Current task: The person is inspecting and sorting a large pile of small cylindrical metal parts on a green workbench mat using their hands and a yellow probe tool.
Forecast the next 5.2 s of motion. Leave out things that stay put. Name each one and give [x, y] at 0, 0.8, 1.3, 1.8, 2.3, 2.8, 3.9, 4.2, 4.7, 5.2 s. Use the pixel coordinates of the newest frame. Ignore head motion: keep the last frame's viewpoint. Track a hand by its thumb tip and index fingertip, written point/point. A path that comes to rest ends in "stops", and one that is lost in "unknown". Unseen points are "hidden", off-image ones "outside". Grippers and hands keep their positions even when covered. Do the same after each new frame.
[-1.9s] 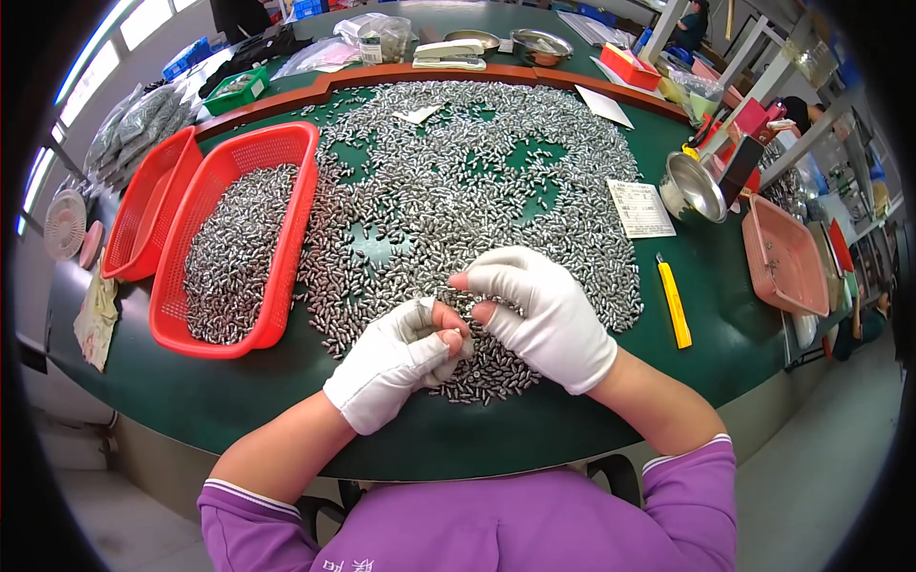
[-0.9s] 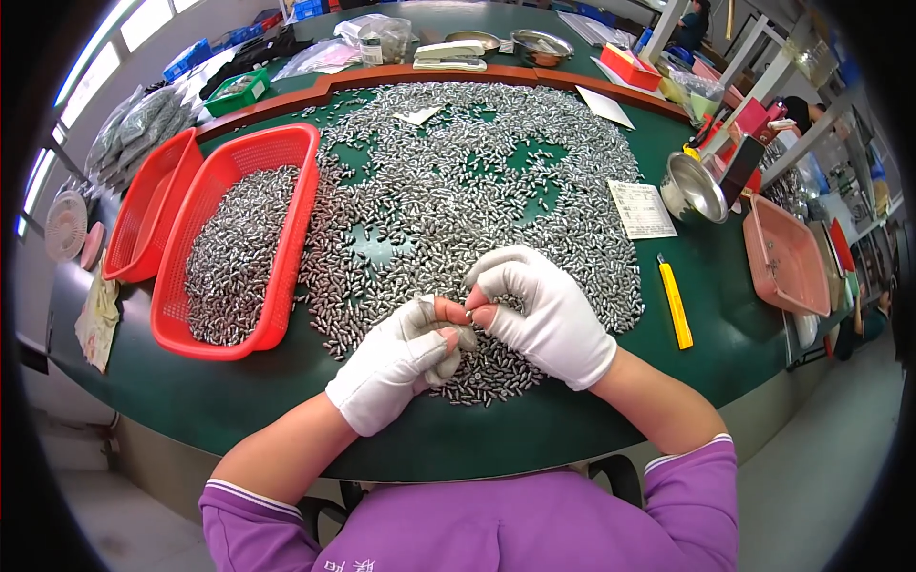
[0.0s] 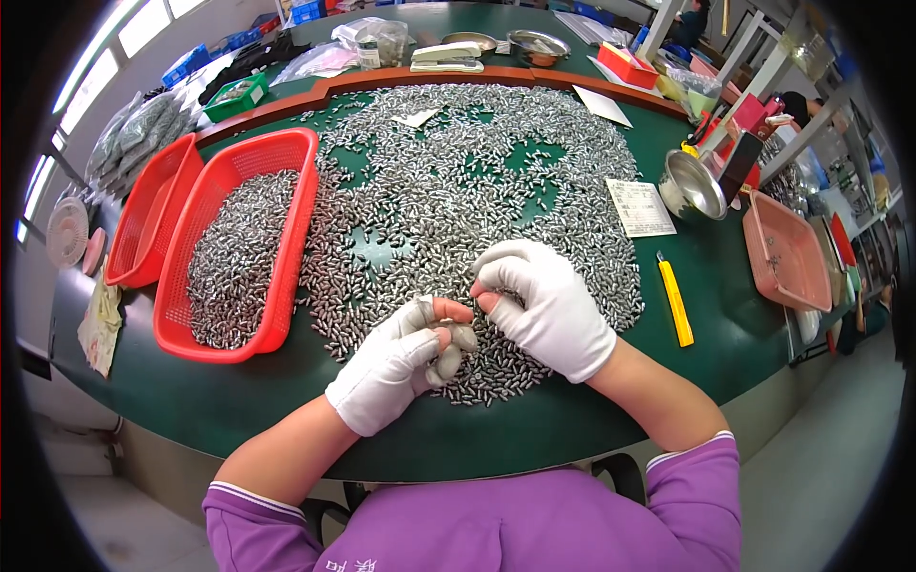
right hand: [485, 302]/[486, 291] [501, 302]/[504, 290] [513, 300]/[515, 292] [465, 337]/[463, 325] [505, 296]/[506, 281] [496, 298]/[497, 287] [496, 294]/[498, 287] [477, 330]/[474, 314] [492, 301]/[498, 289] [490, 307]/[491, 295]

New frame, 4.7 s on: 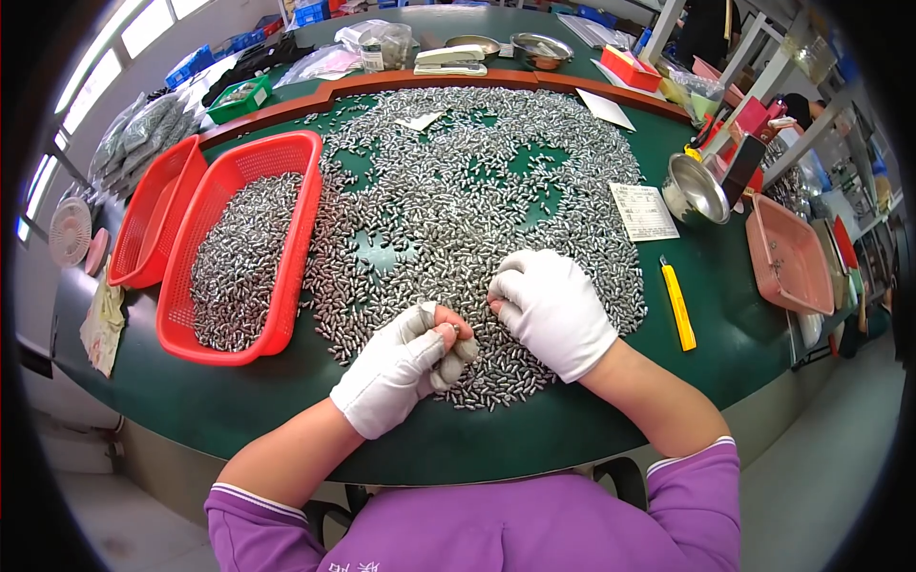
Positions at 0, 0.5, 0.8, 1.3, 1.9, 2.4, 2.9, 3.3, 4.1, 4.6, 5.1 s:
left hand: [452, 326]/[458, 329] [447, 325]/[459, 326] [442, 324]/[455, 319] [443, 328]/[456, 314] [456, 339]/[453, 330] [451, 331]/[452, 324] [455, 335]/[457, 313] [423, 324]/[447, 303] [460, 332]/[460, 333] [450, 326]/[462, 324] [452, 334]/[455, 331]
right hand: [495, 306]/[500, 294] [493, 312]/[494, 299] [492, 314]/[495, 302] [488, 311]/[486, 297] [463, 339]/[463, 326] [473, 332]/[473, 317] [462, 359]/[452, 329] [473, 345]/[459, 320] [499, 299]/[488, 269] [496, 297]/[495, 288] [494, 297]/[483, 258]

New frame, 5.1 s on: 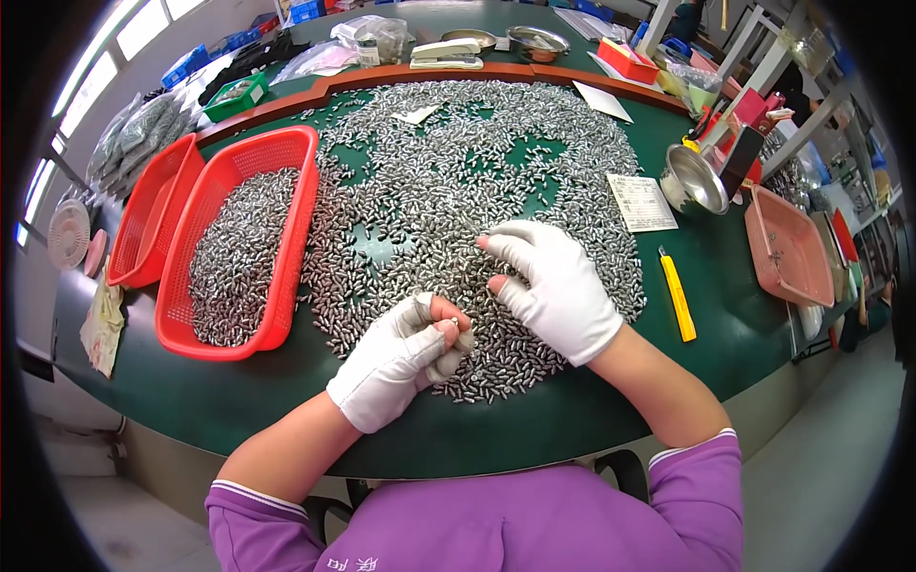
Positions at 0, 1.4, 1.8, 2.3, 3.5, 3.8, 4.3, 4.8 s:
handful of small metal cylinders: [448, 345] [440, 325] [430, 325] [423, 325] [421, 325] [423, 330] stops
left hand: [452, 326]/[455, 322] [438, 305]/[448, 296] [437, 300]/[440, 302] [426, 295]/[440, 295] [423, 293]/[434, 304] [428, 300]/[436, 299] stops
right hand: [494, 288]/[483, 250] [462, 289]/[457, 285] [465, 279]/[444, 252] [484, 270]/[488, 260] [475, 283]/[477, 273] [471, 276]/[475, 266] [472, 277]/[468, 259] [470, 277]/[476, 266]

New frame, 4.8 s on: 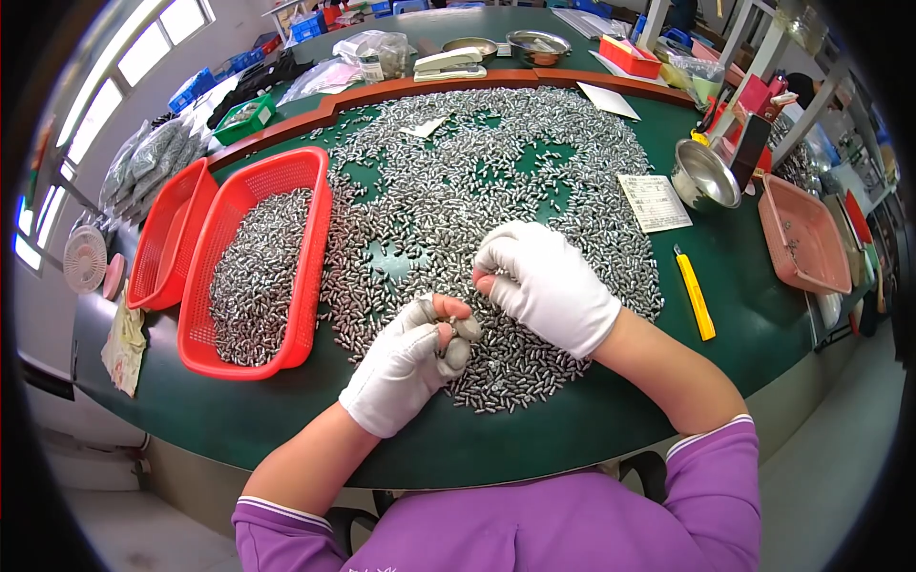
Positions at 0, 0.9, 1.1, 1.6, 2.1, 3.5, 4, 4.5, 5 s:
yellow probe tool: [694, 295] [694, 295] [694, 295] [694, 295] [694, 295] [694, 295] [694, 295] [693, 268] [481, 439]
small metal cylinder: hidden hidden hidden hidden hidden [448, 296] [257, 230] [433, 408] [433, 426]
left hand: [445, 321]/[456, 315] [446, 317]/[467, 325] [446, 317]/[457, 314] [440, 314]/[448, 317] [435, 312]/[448, 314] [433, 306]/[442, 315] [257, 237]/[261, 233] [422, 414]/[413, 415] [421, 434]/[419, 429]
right hand: [485, 289]/[490, 277] [469, 321]/[462, 301] [463, 327]/[463, 307] [492, 281]/[486, 254] [487, 280]/[490, 270] [478, 300]/[472, 291] [667, 263]/[677, 229] [691, 287]/[697, 255] [522, 451]/[477, 425]

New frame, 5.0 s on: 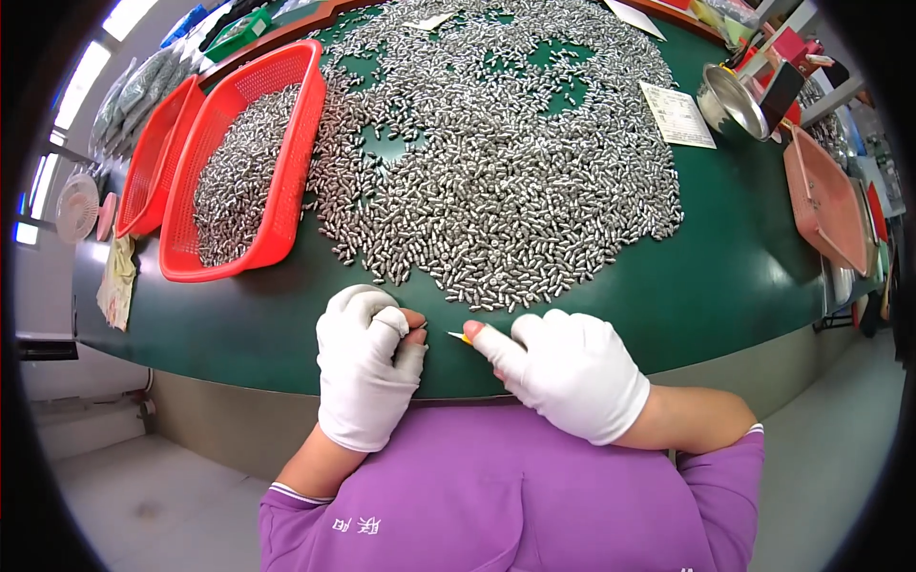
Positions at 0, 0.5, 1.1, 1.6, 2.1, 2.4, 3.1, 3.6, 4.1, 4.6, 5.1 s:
yellow probe tool: [475, 340] [440, 325] [433, 325] [723, 180] [715, 191] stops
left hand: [410, 335]/[407, 327] [408, 334]/[398, 332] [410, 336]/[403, 335] [409, 256]/[404, 243] [410, 181]/[416, 170] [435, 207]/[440, 187] [449, 203]/[452, 203] [445, 197]/[454, 202] [453, 213]/[461, 198] [451, 210]/[447, 202] [450, 209]/[458, 208]
right hand: [520, 361]/[472, 325] [490, 361]/[454, 324] [485, 361]/[447, 321] [715, 185]/[716, 155] [505, 178]/[501, 168] [490, 178]/[487, 171] [519, 178]/[514, 155] [530, 172]/[537, 165] [468, 207]/[459, 192] [465, 214]/[459, 196] [504, 171]/[491, 143]

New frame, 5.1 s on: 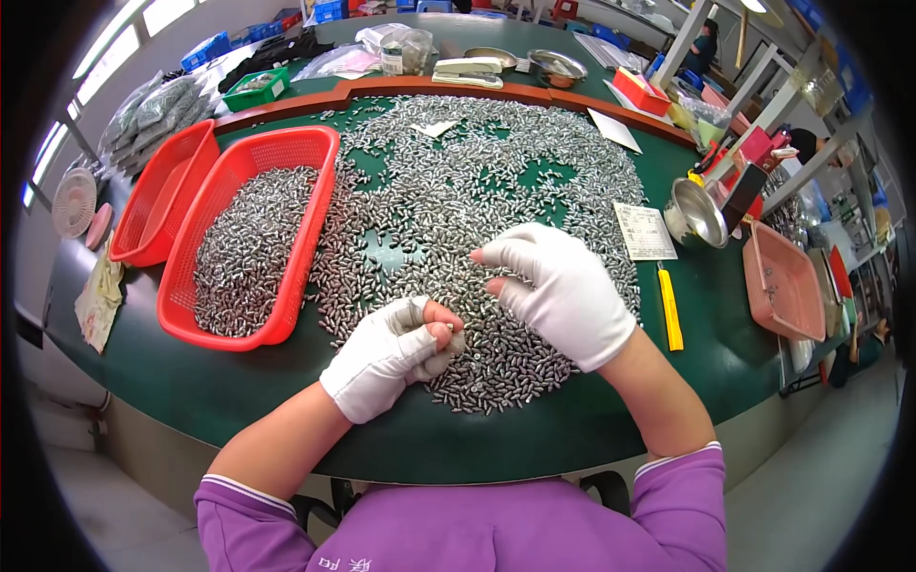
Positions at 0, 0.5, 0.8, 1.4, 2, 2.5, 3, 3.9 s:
right hand: [491, 294]/[482, 269] [507, 287]/[511, 280] [465, 335]/[466, 317] [507, 292]/[512, 283] [464, 338]/[455, 316] [497, 296]/[500, 287] [458, 320]/[450, 308] [474, 327]/[469, 311]

